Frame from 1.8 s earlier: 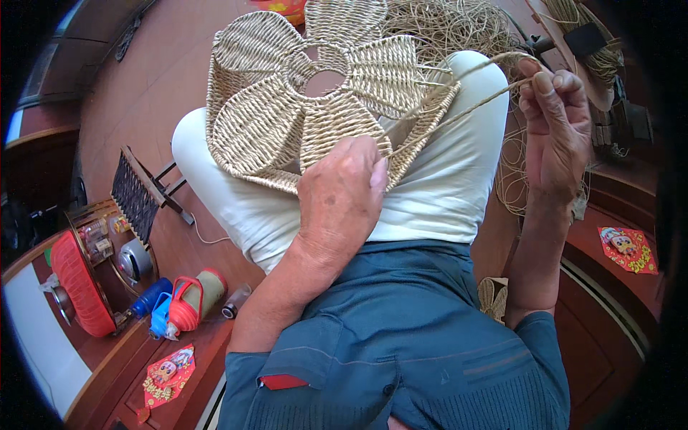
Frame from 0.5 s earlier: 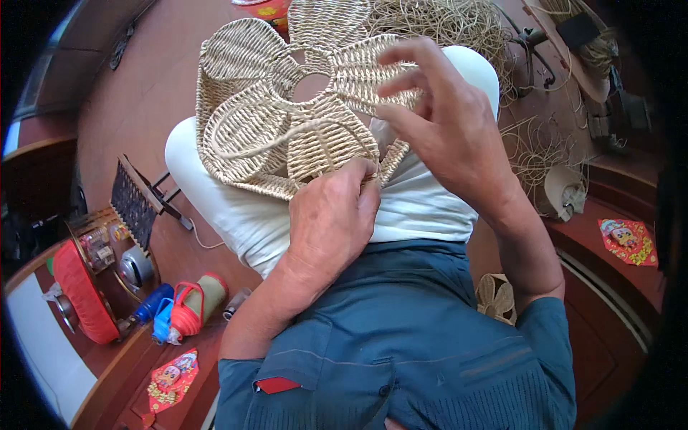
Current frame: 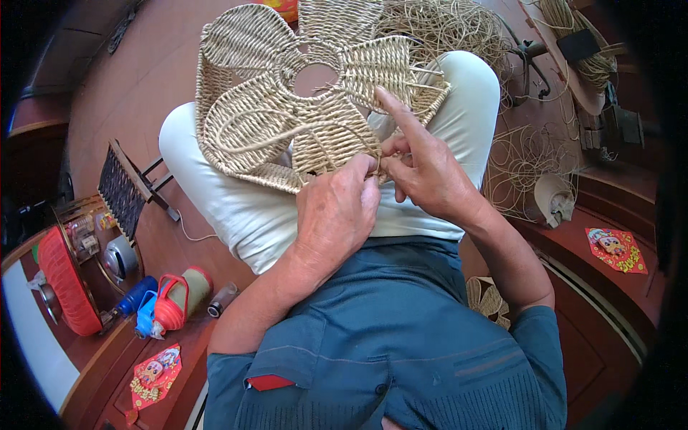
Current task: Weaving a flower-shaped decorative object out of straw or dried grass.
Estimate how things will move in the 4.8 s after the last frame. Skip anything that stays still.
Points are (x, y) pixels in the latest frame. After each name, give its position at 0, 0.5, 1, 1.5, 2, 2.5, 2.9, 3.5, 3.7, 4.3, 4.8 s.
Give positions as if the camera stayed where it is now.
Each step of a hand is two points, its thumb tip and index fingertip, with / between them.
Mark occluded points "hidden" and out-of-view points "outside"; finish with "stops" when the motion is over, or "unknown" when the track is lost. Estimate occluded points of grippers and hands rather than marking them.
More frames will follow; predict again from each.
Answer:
twisted straw cord: (258, 144) (260, 202) (265, 196) (478, 153) (429, 147) (395, 124) (416, 172) (418, 158) (369, 124) (490, 129) (464, 155)
left hand: (373, 181)/(369, 170) (371, 183)/(368, 167) (374, 182)/(373, 169) (393, 177)/(392, 167) (363, 164)/(360, 161) (343, 164)/(335, 163) (356, 173)/(358, 165) (362, 165)/(361, 150) (341, 164)/(331, 155) (402, 169)/(397, 162) (401, 172)/(402, 169)
right hand: (392, 162)/(382, 94) (393, 162)/(403, 100) (399, 180)/(400, 145) (531, 136)/(532, 125) (468, 172)/(478, 140) (378, 166)/(387, 124) (379, 161)/(381, 114) (390, 154)/(379, 120) (405, 156)/(398, 126) (545, 123)/(534, 108) (494, 154)/(509, 157)

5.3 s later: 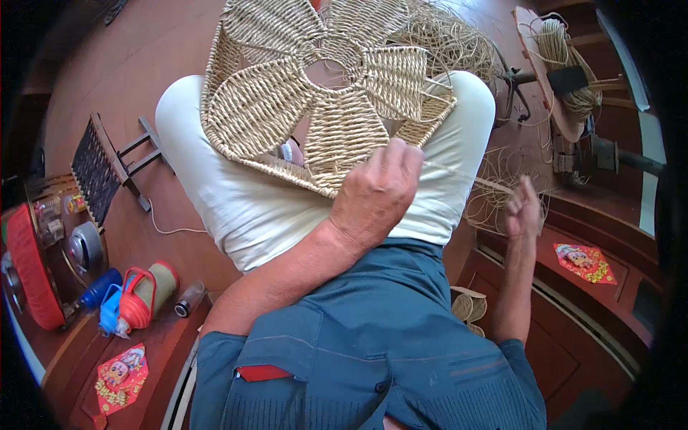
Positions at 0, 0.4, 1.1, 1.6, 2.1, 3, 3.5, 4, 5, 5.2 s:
twisted straw cord: (489, 185) (452, 143) (450, 178) (453, 168) (458, 160) (456, 152) (445, 156) (196, 62) (352, 102) (360, 101)
left hand: (401, 168)/(404, 164) (366, 162)/(356, 162) (351, 159)/(354, 150) (336, 173)/(339, 163) (341, 174)/(343, 165) (340, 177)/(338, 168) (348, 178)/(346, 180) (194, 102)/(218, 102) (305, 172)/(296, 167) (303, 170)/(293, 168)
right hand: (527, 176)/(522, 171) (414, 183)/(414, 163) (370, 186)/(365, 167) (367, 185)/(360, 173) (366, 195)/(356, 172) (375, 192)/(366, 167) (365, 191)/(360, 167) (330, 206)/(324, 173) (345, 191)/(346, 170) (356, 187)/(357, 166)

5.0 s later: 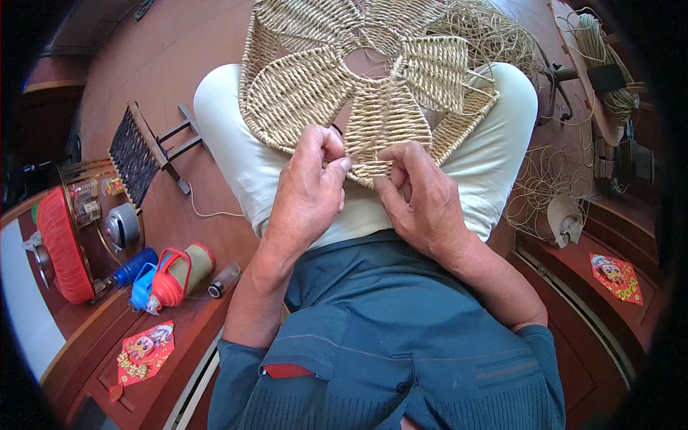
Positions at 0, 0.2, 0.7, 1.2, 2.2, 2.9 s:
twisted straw cord: (392, 91) (400, 90) (312, 181) (224, 171) (366, 100) (350, 98)
left hand: (345, 161)/(336, 155) (343, 159)/(332, 156) (255, 180)/(254, 164) (170, 148)/(177, 138) (343, 177)/(356, 159) (333, 170)/(351, 150)
right hand: (385, 182)/(387, 160) (396, 178)/(398, 157) (384, 180)/(380, 165) (340, 181)/(337, 172) (375, 152)/(392, 155) (379, 159)/(384, 152)

